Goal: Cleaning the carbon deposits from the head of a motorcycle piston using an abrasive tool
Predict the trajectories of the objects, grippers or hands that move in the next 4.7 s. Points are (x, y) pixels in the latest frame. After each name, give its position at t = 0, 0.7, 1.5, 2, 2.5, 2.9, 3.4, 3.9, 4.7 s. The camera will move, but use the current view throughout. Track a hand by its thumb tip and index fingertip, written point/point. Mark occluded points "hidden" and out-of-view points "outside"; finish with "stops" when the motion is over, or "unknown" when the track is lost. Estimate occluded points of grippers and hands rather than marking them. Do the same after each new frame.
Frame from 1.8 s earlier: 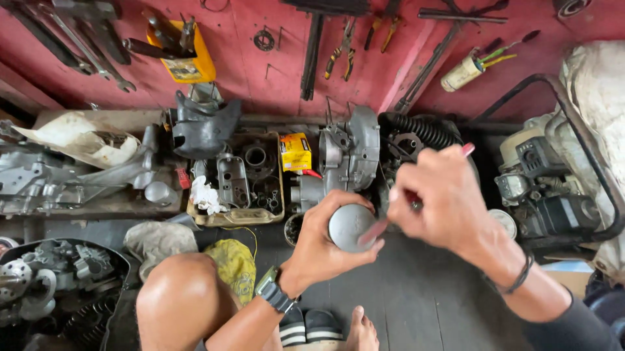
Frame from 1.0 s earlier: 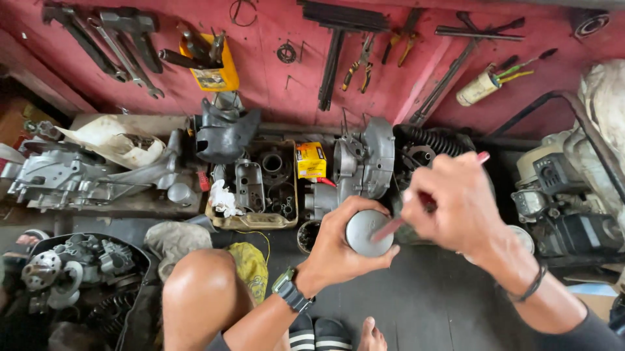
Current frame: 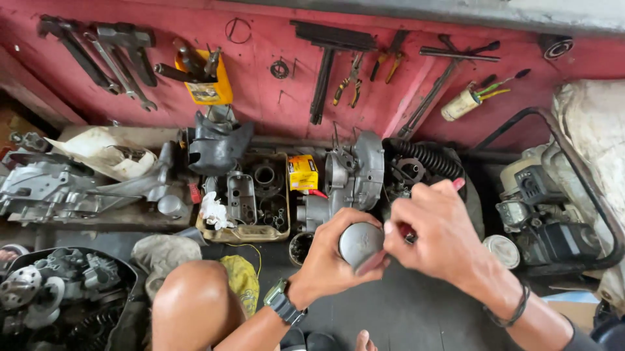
red-handled abrasive brush: (410, 229) (426, 220) (425, 214) (428, 208) (432, 201) (415, 221) (409, 229) (401, 232) (410, 230)
right hand: (387, 225)/(401, 228) (404, 210)/(422, 222) (405, 205)/(420, 217) (410, 197)/(422, 210) (414, 192)/(428, 203) (397, 215)/(411, 221) (390, 224)/(405, 233) (381, 226)/(397, 233) (392, 224)/(408, 232)

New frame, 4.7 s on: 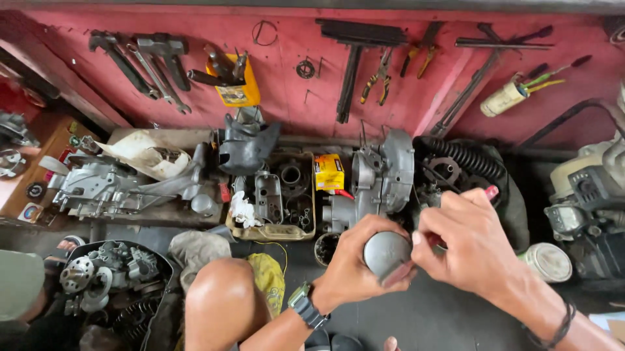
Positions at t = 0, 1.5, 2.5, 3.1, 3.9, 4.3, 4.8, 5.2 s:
red-handled abrasive brush: (436, 239) (455, 221) (461, 209) (443, 236) (430, 243) (455, 219) (450, 214) (439, 237)
right hand: (416, 231)/(435, 240) (433, 215)/(448, 223) (445, 198)/(456, 212) (420, 230)/(437, 236) (408, 238)/(423, 243) (434, 212)/(449, 220) (428, 205)/(444, 212) (420, 222)/(439, 231)

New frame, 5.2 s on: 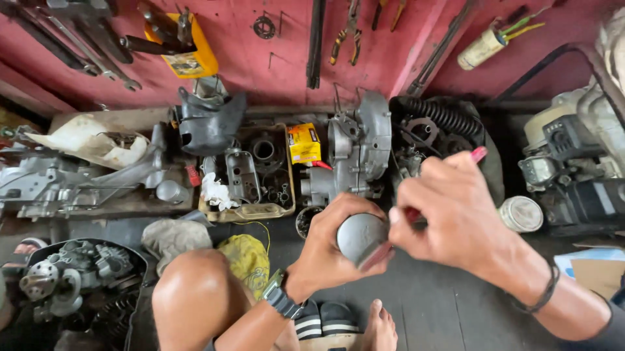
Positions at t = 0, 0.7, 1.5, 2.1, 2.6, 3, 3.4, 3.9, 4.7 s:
silver motorcycle piston: (362, 238) (362, 233) (363, 232) (380, 238) (374, 237) (378, 239) (382, 230) (361, 238) (360, 246)
red-handled abrasive brush: (418, 213) (420, 200) (408, 211) (429, 194) (417, 188) (416, 188) (429, 178) (413, 183) (414, 210)
left hand: (393, 255)/(379, 216) (393, 250)/(378, 214) (392, 252)/(380, 213) (411, 254)/(397, 216) (406, 241)/(386, 213) (408, 239)/(383, 214) (417, 228)/(392, 205) (392, 237)/(366, 214) (392, 249)/(370, 224)
right hand: (398, 198)/(418, 205) (395, 196)/(413, 201) (386, 207)/(407, 211) (403, 188)/(422, 193) (392, 184)/(410, 187) (396, 181)/(414, 184) (404, 173)/(425, 177) (387, 177)/(409, 184) (388, 205)/(408, 208)

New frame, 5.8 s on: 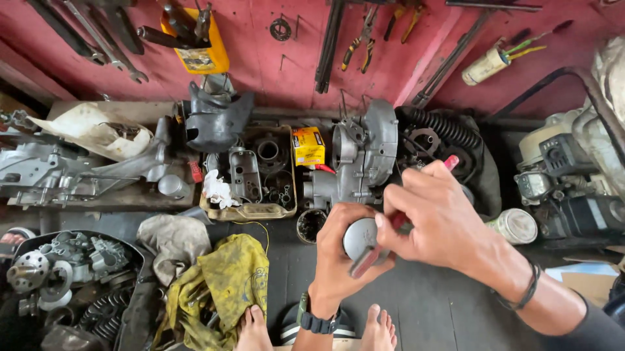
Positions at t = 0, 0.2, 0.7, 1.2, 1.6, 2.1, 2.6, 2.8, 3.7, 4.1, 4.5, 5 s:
red-handled abrasive brush: (401, 219) (409, 206) (419, 197) (420, 199) (415, 189) (413, 199) (407, 209) (401, 219) (426, 188) (398, 221) (406, 190) (407, 194)
left hand: (392, 249)/(373, 219) (396, 245)/(378, 221) (401, 246)/(378, 219) (405, 251)/(382, 223) (396, 244)/(371, 217) (397, 246)/(377, 222) (395, 245)/(376, 222) (391, 252)/(375, 223) (399, 250)/(377, 226) (391, 254)/(376, 224) (392, 250)/(368, 226) (396, 248)/(374, 220)
right hand: (377, 215)/(396, 217) (388, 200)/(402, 205) (395, 190)/(415, 197) (395, 192)/(412, 197) (393, 184)/(409, 187) (391, 194)/(408, 198) (384, 203)/(400, 208) (379, 213)/(400, 217) (398, 188)/(416, 194) (377, 210)/(397, 218) (388, 176)/(406, 187) (386, 182)/(408, 192)

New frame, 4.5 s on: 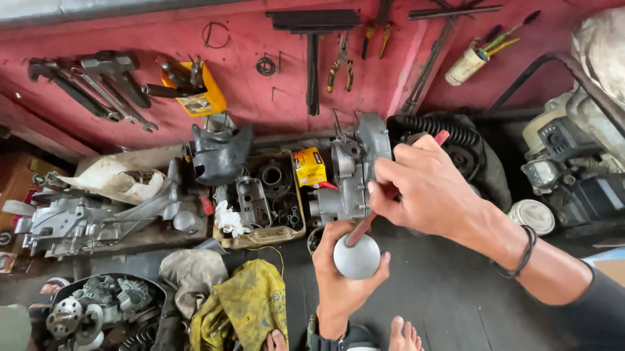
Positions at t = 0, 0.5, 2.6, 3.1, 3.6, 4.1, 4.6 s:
silver motorcycle piston: (356, 256) (362, 252) (374, 247) (339, 240) (349, 242) (352, 239) (351, 237)
red-handled abrasive brush: (393, 192) (392, 196) (265, 278) (364, 205) (401, 183) (404, 187) (397, 189)
left hand: (388, 252)/(361, 231) (393, 250)/(367, 225) (404, 251)/(380, 224) (368, 244)/(342, 216) (379, 240)/(355, 219) (381, 236)/(356, 218) (379, 233)/(355, 215)
right hand: (374, 182)/(392, 189) (371, 187)/(393, 194) (227, 336)/(246, 313) (336, 200)/(360, 200) (373, 188)/(396, 195) (379, 188)/(403, 197) (374, 188)/(396, 197)

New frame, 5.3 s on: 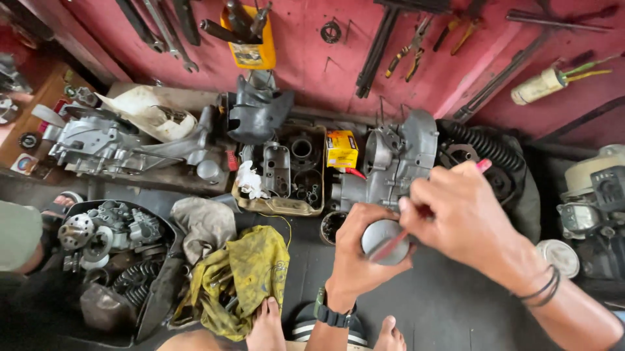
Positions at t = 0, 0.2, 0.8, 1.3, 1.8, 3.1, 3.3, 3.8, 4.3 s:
silver motorcycle piston: (385, 242) (381, 245) (383, 247) (379, 222) (368, 223) (369, 216) (366, 218) (363, 222) (360, 221)
red-handled abrasive brush: (427, 214) (419, 222) (460, 224) (466, 230) (421, 245) (428, 226) (419, 234) (427, 236) (408, 258)
left hand: (412, 250)/(394, 222) (411, 250)/(390, 223) (417, 253)/(397, 224) (412, 228)/(395, 199) (399, 231)/(380, 201) (400, 225)/(381, 195) (400, 225)/(380, 198) (397, 226)/(377, 200) (393, 224)/(374, 199)
right hand: (407, 195)/(432, 210) (404, 197)/(426, 211) (427, 214)/(448, 227) (464, 244)/(465, 211) (425, 254)/(403, 219) (431, 246)/(407, 215) (421, 253)/(399, 222) (426, 256)/(404, 222) (418, 262)/(394, 229)

